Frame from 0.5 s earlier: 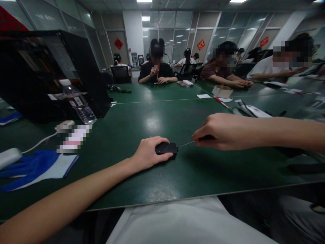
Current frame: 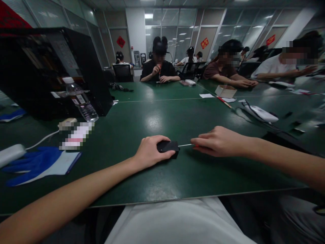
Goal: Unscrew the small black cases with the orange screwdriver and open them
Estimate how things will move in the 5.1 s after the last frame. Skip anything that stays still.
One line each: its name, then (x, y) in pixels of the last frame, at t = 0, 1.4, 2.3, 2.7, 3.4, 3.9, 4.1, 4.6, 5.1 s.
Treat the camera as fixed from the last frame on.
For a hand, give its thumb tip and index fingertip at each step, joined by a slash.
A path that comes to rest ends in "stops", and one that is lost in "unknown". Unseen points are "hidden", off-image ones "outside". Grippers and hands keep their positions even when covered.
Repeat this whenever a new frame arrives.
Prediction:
orange and black screwdriver: (194, 144) (178, 135) (174, 138) (174, 139) (172, 135) (171, 131) (178, 132) stops
small black case with green circuit board: (168, 150) (166, 150) (165, 150) (166, 151) (164, 150) (164, 150) (161, 150) (220, 102) hidden
flat black case lid: (168, 146) (166, 145) (165, 146) (165, 147) (164, 139) (151, 128) (150, 127) (153, 127) (162, 137)
left hand: (173, 152)/(170, 142) (165, 153)/(163, 143) (164, 154)/(163, 142) (165, 154)/(164, 143) (163, 143)/(162, 140) (149, 123)/(149, 137) (150, 125)/(149, 136) (154, 131)/(151, 132) (161, 137)/(160, 137)
right hand: (197, 147)/(192, 146) (175, 138)/(179, 133) (174, 140)/(174, 139) (174, 140)/(175, 139) (173, 138)/(173, 137) (171, 144)/(168, 134) (163, 164)/(157, 144) (213, 109)/(219, 102) unknown

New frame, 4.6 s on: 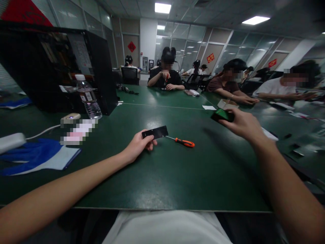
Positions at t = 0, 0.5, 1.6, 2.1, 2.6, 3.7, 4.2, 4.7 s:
small black case with green circuit board: (223, 116) hidden (250, 138) stops
flat black case lid: (155, 133) (164, 144) (251, 127) (248, 129) (250, 131) (253, 131) (252, 132) (248, 132)
left hand: (157, 137)/(153, 138) (162, 143)/(161, 143) (162, 146)/(164, 144) (162, 148)/(166, 148) (162, 149)/(165, 150) (162, 151)/(166, 153) stops

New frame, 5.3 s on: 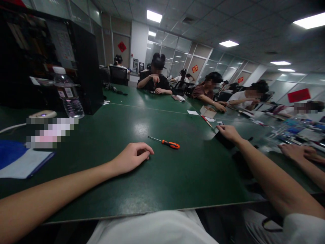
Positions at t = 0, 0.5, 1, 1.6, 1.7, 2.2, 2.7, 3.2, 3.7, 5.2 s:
orange and black screwdriver: (167, 143) (167, 143) (167, 143) (167, 143) (167, 143) (167, 143) (166, 142) (181, 128) (179, 140) (178, 135)
small black case with green circuit board: (243, 165) (243, 165) (243, 165) (243, 165) (248, 165) (194, 161) (157, 168) (157, 169) stops
flat black case lid: (245, 163) (245, 163) (245, 163) (245, 163) (250, 161) (192, 157) (156, 164) (157, 165) stops
left hand: (150, 153)/(153, 155) (150, 153)/(153, 155) (150, 153)/(153, 154) (151, 152)/(154, 154) (151, 152)/(154, 155) (155, 156)/(157, 146) (149, 168)/(162, 156) (156, 174)/(161, 162) (157, 173)/(161, 162) (159, 175)/(164, 163)
right hand: (215, 131)/(216, 129) (215, 130)/(216, 128) (213, 129)/(214, 127) (246, 162)/(262, 165) (251, 164)/(263, 165) (201, 169)/(199, 166) (167, 144)/(164, 140) (183, 121)/(183, 114) (185, 132)/(181, 123) (172, 140)/(182, 117)

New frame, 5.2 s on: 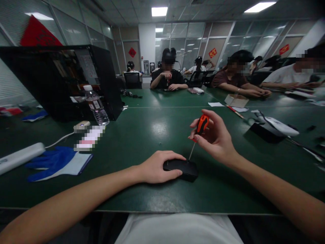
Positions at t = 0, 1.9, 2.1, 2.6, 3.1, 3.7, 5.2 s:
orange and black screwdriver: (199, 132) (198, 132) (199, 132) (199, 133) (196, 132) (204, 138) (204, 152)
right hand: (193, 138)/(202, 112) (192, 144)/(204, 113) (192, 145)/(205, 114) (193, 146)/(205, 113) (190, 144)/(195, 111) (191, 150)/(208, 119) (191, 161)/(220, 140)

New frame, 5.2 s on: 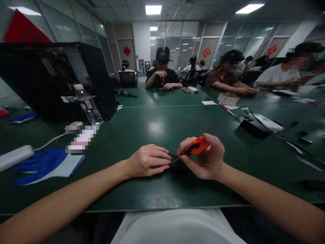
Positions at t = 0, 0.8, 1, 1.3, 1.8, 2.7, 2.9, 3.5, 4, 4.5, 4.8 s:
orange and black screwdriver: (191, 148) (179, 143) (179, 143) (183, 141) (184, 139) (192, 132) (198, 124) (195, 126) (182, 132) (183, 142) (179, 146)
small black case with green circuit board: (174, 165) (175, 162) (176, 165) (176, 164) (176, 164) (172, 163) (168, 154) (165, 150) (165, 151) stops
flat black case lid: (174, 161) (175, 159) (176, 161) (176, 161) (176, 160) (172, 160) (168, 149) (165, 145) (165, 148) stops
left hand: (167, 167)/(173, 166) (174, 162)/(177, 166) (174, 162)/(178, 166) (174, 162)/(177, 165) (172, 162)/(175, 165) (180, 167)/(178, 155) (173, 154)/(171, 147) (169, 149)/(166, 142) (171, 156)/(168, 145) stops
right hand: (182, 157)/(204, 136) (176, 162)/(184, 128) (178, 158)/(186, 129) (179, 157)/(191, 125) (178, 155)/(193, 122) (184, 136)/(194, 111) (192, 124)/(203, 106) (189, 127)/(202, 110) (179, 127)/(182, 121) (179, 133)/(186, 138) (174, 138)/(183, 145)

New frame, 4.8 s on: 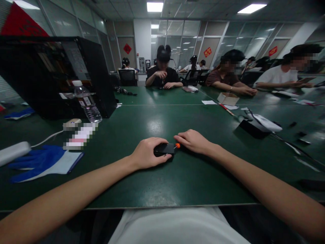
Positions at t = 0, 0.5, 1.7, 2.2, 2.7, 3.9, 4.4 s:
orange and black screwdriver: (178, 145) (179, 144) (184, 137) (180, 141) (177, 142) (177, 135) (168, 135)
left hand: (169, 157)/(169, 144) (166, 155)/(168, 144) (162, 154)/(162, 146) (163, 157)/(163, 146) (163, 156)/(162, 146) (163, 147)/(162, 140) (161, 145)/(163, 146)
right hand: (174, 137)/(182, 145) (177, 149)/(181, 144) (186, 138)/(186, 138) (181, 143)/(180, 141) (178, 145)/(177, 146) (179, 138)/(179, 137) (172, 145)/(169, 144)

